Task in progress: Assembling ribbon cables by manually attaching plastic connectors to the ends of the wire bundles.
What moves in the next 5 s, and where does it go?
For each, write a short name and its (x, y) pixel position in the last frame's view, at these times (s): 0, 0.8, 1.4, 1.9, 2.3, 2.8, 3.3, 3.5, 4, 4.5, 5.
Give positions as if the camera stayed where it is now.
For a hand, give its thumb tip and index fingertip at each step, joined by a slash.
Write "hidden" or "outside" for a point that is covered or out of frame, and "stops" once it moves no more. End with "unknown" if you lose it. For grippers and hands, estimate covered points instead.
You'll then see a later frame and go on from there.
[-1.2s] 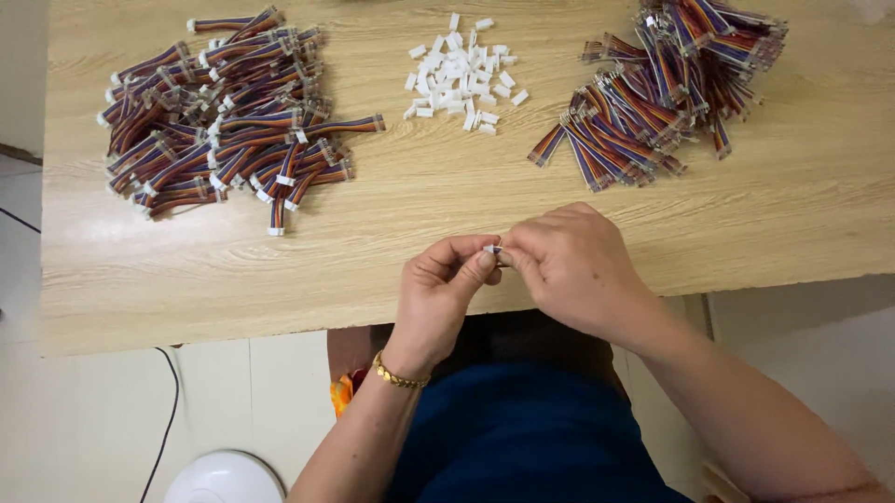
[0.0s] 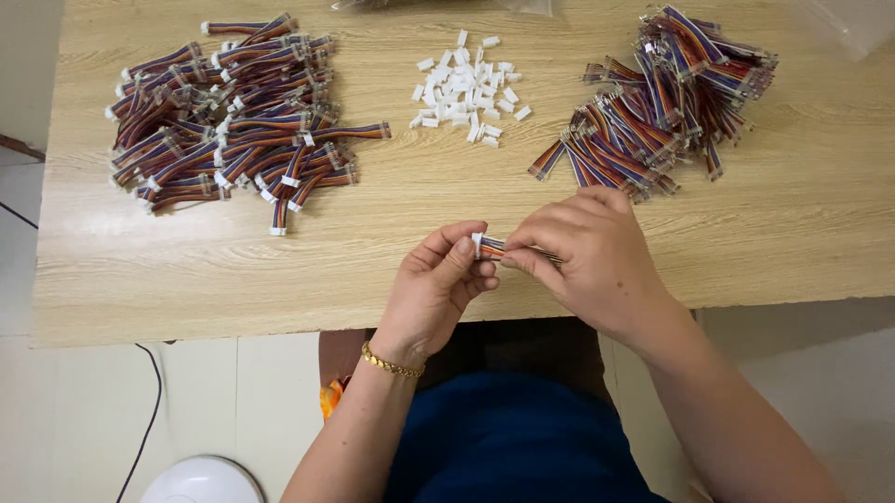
white plastic connector: (477, 246) (480, 243) (482, 250) (486, 252) (492, 254) (473, 231) (479, 215) (475, 221) (482, 213) (481, 226) (489, 229)
multicolored ribbon cable: (520, 253) (516, 249) (519, 257) (525, 259) (527, 259) (525, 241) (525, 232) (520, 236) (527, 235) (525, 243) (529, 246)
left hand: (468, 241)/(483, 229) (472, 240)/(482, 226) (475, 243)/(487, 231) (480, 246)/(488, 232) (486, 247)/(494, 236) (465, 228)/(473, 214) (478, 239)/(488, 227) (502, 246)/(503, 247) (487, 232)/(489, 239) (496, 240)/(497, 239) (482, 239)/(489, 243)
right hand: (505, 253)/(516, 250) (509, 247)/(517, 247) (504, 250)/(517, 251) (507, 251)/(519, 254) (507, 251)/(522, 256) (523, 248)/(523, 216) (521, 231)/(521, 199) (518, 234)/(514, 207) (524, 232)/(519, 211) (511, 247)/(505, 245) (511, 246)/(510, 251)

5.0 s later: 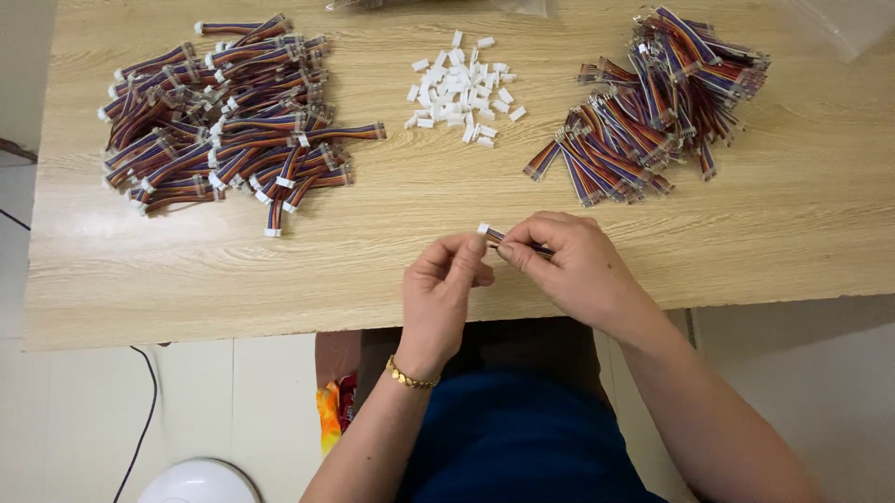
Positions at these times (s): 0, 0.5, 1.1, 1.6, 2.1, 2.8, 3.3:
white plastic connector: (482, 229) (476, 244) (477, 250) (478, 251) (482, 250) stops
right hand: (505, 247)/(504, 252) (499, 267)/(508, 267) (506, 257)/(515, 271) (504, 262)/(512, 274) (509, 254)/(523, 269) (504, 254)/(516, 266) (497, 249)/(510, 262)

